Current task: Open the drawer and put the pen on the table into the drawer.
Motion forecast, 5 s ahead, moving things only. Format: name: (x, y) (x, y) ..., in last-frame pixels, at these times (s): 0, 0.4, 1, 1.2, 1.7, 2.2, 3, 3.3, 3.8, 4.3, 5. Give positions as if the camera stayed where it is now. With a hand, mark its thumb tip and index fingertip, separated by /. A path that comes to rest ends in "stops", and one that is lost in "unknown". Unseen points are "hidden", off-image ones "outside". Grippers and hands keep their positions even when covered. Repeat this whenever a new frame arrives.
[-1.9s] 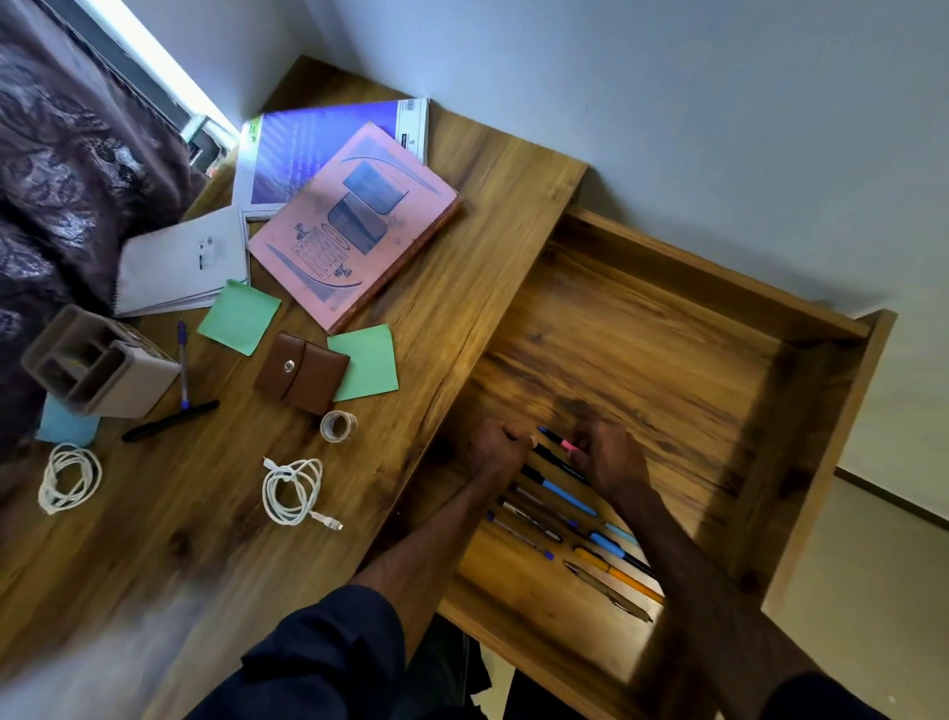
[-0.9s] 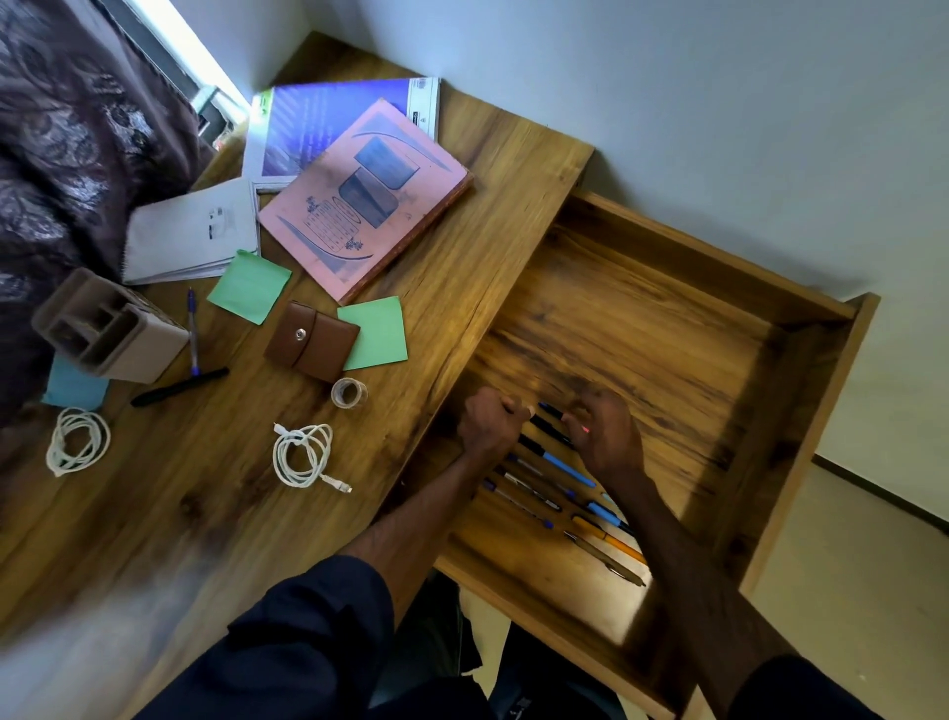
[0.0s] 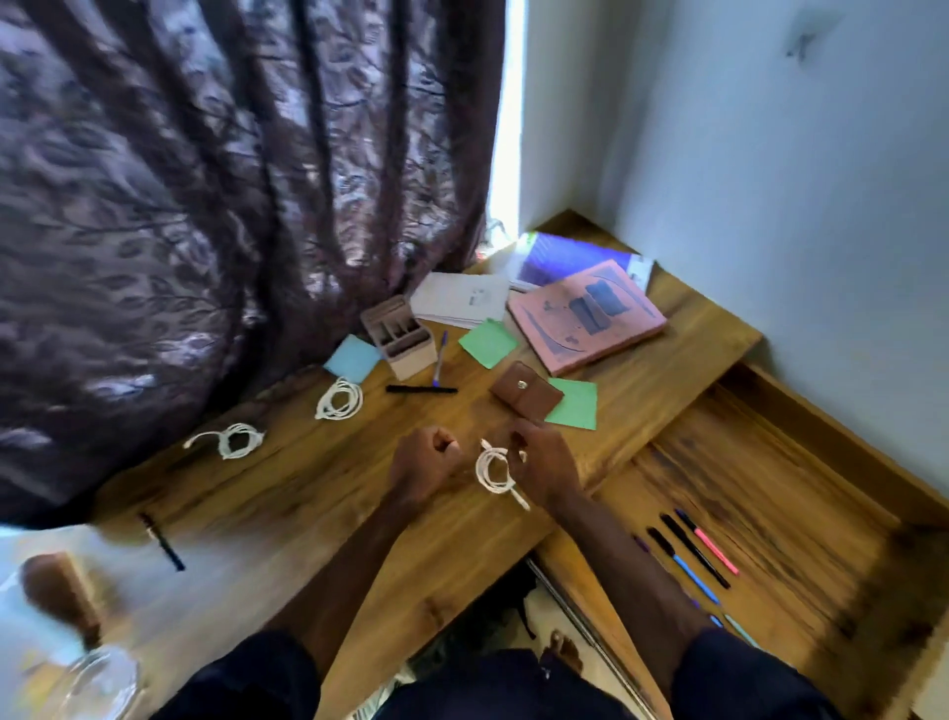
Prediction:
thick black marker pen: (421, 389) (421, 389) (394, 417) (374, 415) (366, 445) (418, 444) (629, 497) (678, 538) (693, 559) (717, 571) (792, 612)
clear pen with blue cap: (440, 359) (440, 359) (440, 359) (440, 359) (443, 363) (429, 422) (656, 527) (753, 572) (772, 627) stops
right hand: (514, 452)/(512, 447) (447, 420)/(447, 409) (418, 421)/(416, 419) (399, 427)/(398, 426) (432, 376)/(447, 379) (432, 449)/(449, 465) (644, 516)/(642, 516) (756, 599)/(762, 599) (785, 637)/(784, 631) (770, 607)/(768, 604) (801, 631)/(796, 622)

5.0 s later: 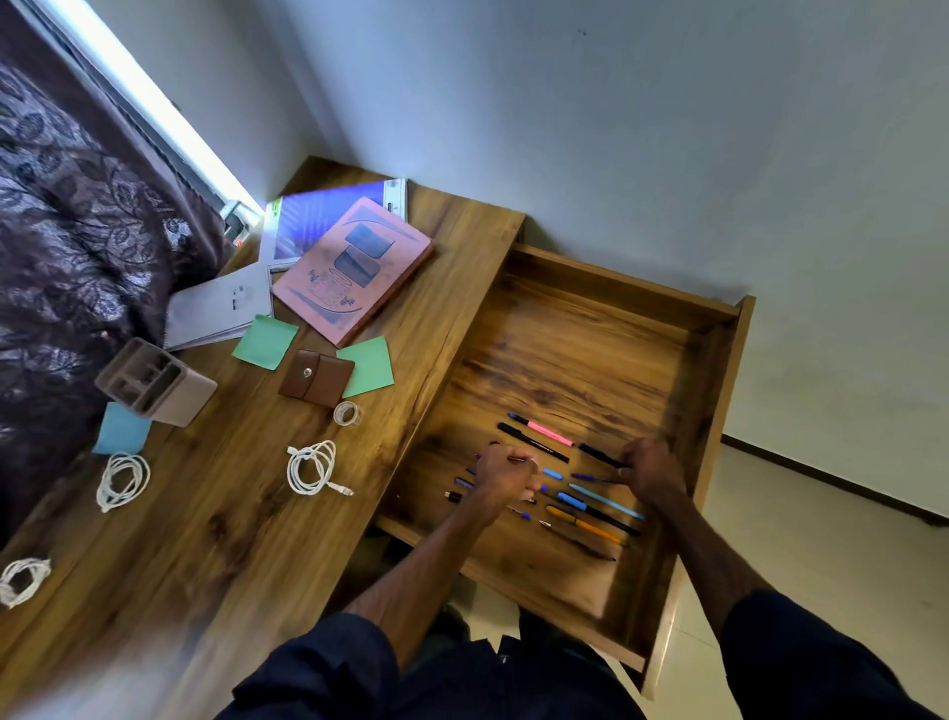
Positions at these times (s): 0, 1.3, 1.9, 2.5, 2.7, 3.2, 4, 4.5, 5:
white and dark pen with blue cap: outside outside outside outside outside outside outside (112, 632) (241, 485)
left hand: (537, 463)/(532, 456) (518, 476)/(517, 468) (514, 481)/(515, 476) (447, 458)/(452, 455) (352, 464)/(359, 456) (173, 609)/(167, 621) outside (92, 653)/(96, 658) (214, 550)/(209, 553)
right hand: (623, 472)/(619, 466) (611, 487)/(610, 486) (607, 489)/(606, 487) (472, 428)/(475, 432) (361, 437)/(369, 439) (172, 596)/(187, 575) (102, 636)/(106, 617) (143, 595)/(144, 590) (208, 515)/(225, 526)

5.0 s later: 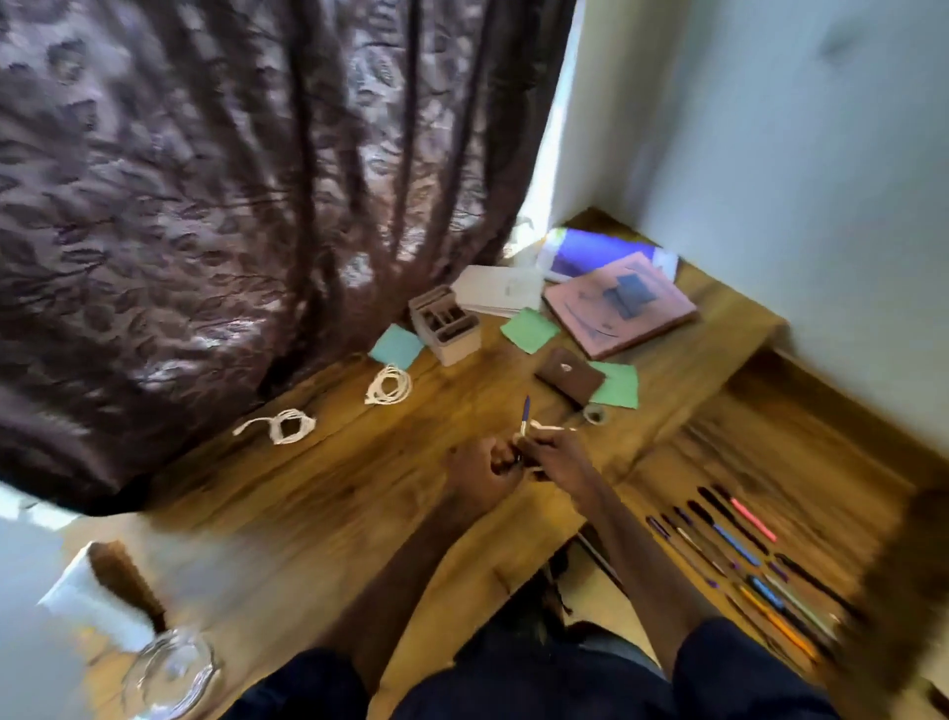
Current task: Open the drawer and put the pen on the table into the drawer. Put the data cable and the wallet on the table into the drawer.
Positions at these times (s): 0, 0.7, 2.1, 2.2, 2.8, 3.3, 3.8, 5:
white and dark pen with blue cap: (523, 430) (767, 484) (819, 566) (819, 567) (823, 570) (830, 574) stops
coiled white cable with protruding plug: (551, 445) (551, 445) (551, 445) (551, 445) (551, 445) (551, 445) (551, 445) (501, 444)
left hand: (524, 469)/(510, 470) (767, 518)/(752, 519) (735, 541)/(735, 544) (735, 543)/(736, 546) (716, 547)/(713, 546) (702, 534)/(700, 534) (588, 476)/(586, 480) (460, 444)/(452, 445)
right hand: (519, 439)/(518, 456) (776, 496)/(771, 496) (833, 585)/(832, 578) (827, 590)/(829, 579) (823, 588)/(831, 585) (787, 538)/(784, 531) (612, 470)/(613, 462) (503, 433)/(498, 418)

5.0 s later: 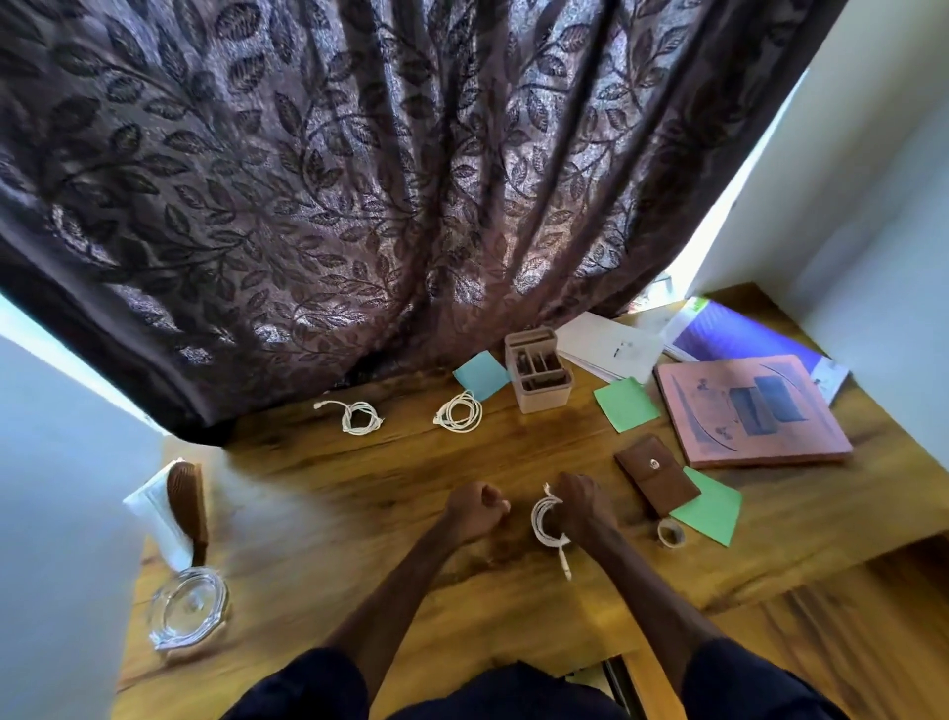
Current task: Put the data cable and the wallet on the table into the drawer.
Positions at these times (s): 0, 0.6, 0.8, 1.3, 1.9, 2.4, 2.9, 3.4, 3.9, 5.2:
coiled white cable with protruding plug: (552, 521) (429, 460) (410, 456) (432, 479) (555, 568) (696, 666) outside (825, 661) (783, 621) (821, 619)
tightly coiled white cable: (458, 413) (455, 412) (461, 416) (495, 463) (607, 564) (745, 669) outside (932, 719) (898, 647) (869, 599)
left hand: (507, 507)/(500, 503) (435, 456)/(434, 474) (413, 451)/(419, 474) (436, 485)/(436, 498) (560, 582)/(554, 578) (697, 683)/(693, 678) outside (829, 671)/(825, 673) (784, 626)/(766, 628) (807, 638)/(797, 621)
right hand: (558, 512)/(558, 493) (450, 421)/(456, 414) (453, 443)/(458, 417) (486, 476)/(493, 471) (595, 573)/(597, 586) (730, 685)/(736, 696) outside outside (881, 656)/(890, 655) (854, 628)/(859, 598)

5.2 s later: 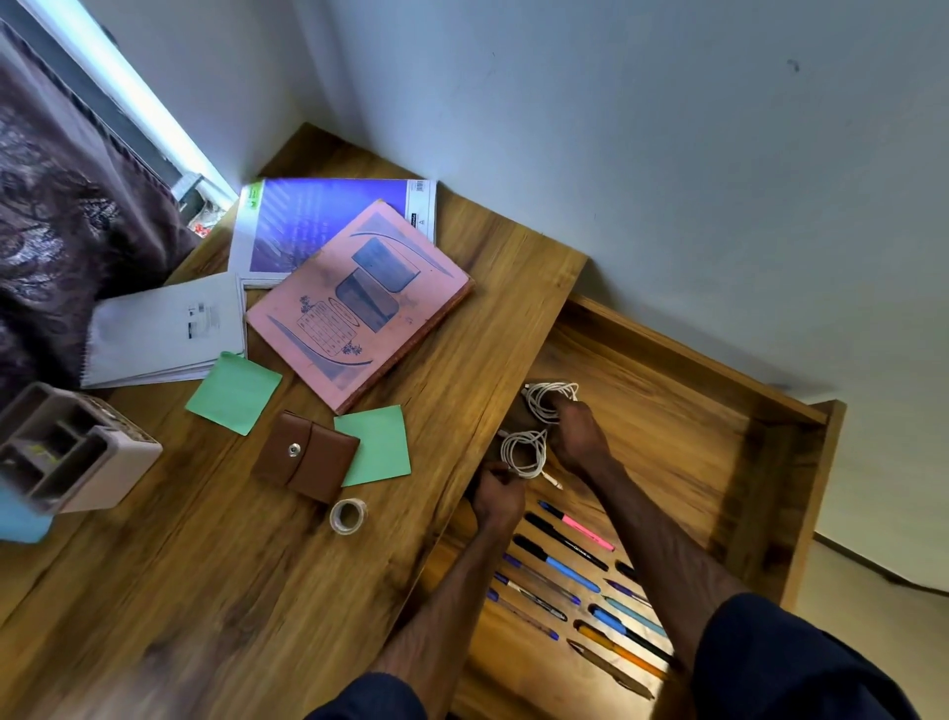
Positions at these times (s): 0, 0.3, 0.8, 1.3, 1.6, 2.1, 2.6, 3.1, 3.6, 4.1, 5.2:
tightly coiled white cable: (550, 399) (552, 402) (550, 402) (554, 375) stops
loosely coiled white cable with tail: outside outside outside outside outside outside outside outside outside outside (390, 598)
left hand: (523, 478)/(510, 469) (515, 482)/(511, 476) (537, 487)/(522, 452) (523, 463)/(515, 435) (533, 471)/(525, 444) (473, 545)/(484, 532) (200, 679)/(220, 654) outside outside outside (415, 638)/(411, 600)
right hand: (552, 432)/(548, 399) (548, 456)/(546, 420) (568, 447)/(561, 398) (558, 407)/(566, 364) (553, 416)/(555, 374) (511, 491)/(493, 473) (254, 667)/(242, 654) outside outside outside/(116, 704) (430, 580)/(421, 573)

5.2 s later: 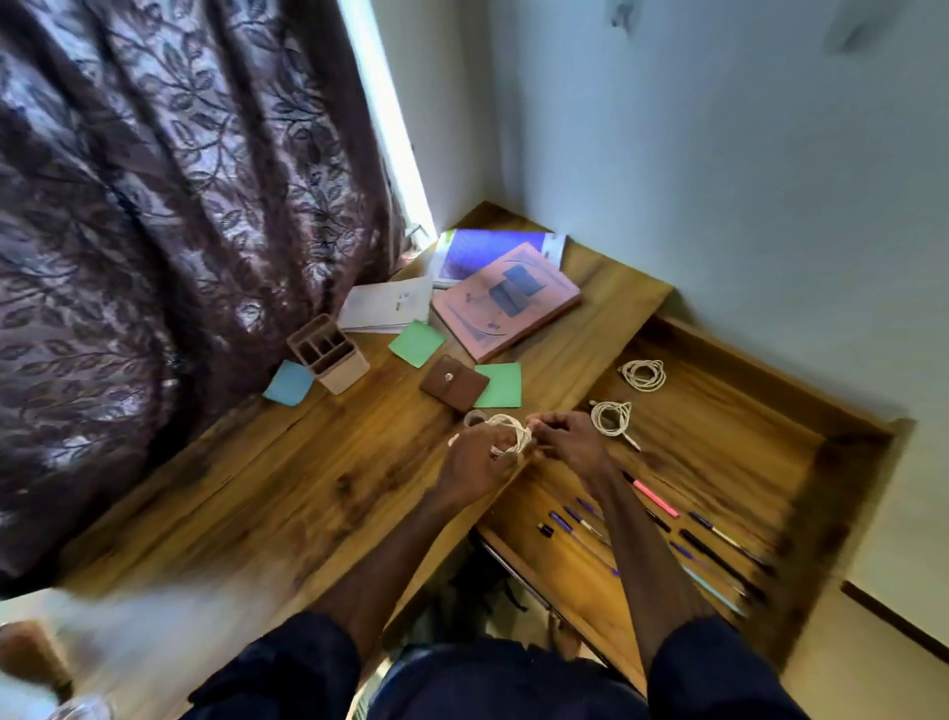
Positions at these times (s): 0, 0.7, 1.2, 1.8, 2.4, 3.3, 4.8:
loosely coiled white cable with tail: (506, 434) (575, 406) (654, 425) (671, 438) (668, 426) (639, 427) hidden
brown leather wallet: (454, 383) (454, 383) (454, 383) (454, 383) (454, 383) (454, 383) (642, 397)
small roll of clear tape: (474, 419) (474, 419) (474, 419) (474, 419) (474, 419) (477, 422) (592, 413)
left hand: (519, 453)/(519, 438) (583, 392)/(560, 398) (596, 421)/(596, 418) (600, 429)/(600, 426) (599, 428)/(601, 426) (492, 431)/(481, 422) (600, 421)/(600, 395)
right hand: (533, 425)/(526, 427) (569, 414)/(577, 399) (667, 429)/(674, 421) (675, 437)/(663, 433) (647, 450)/(636, 427) (505, 415)/(494, 412) (621, 413)/(666, 393)

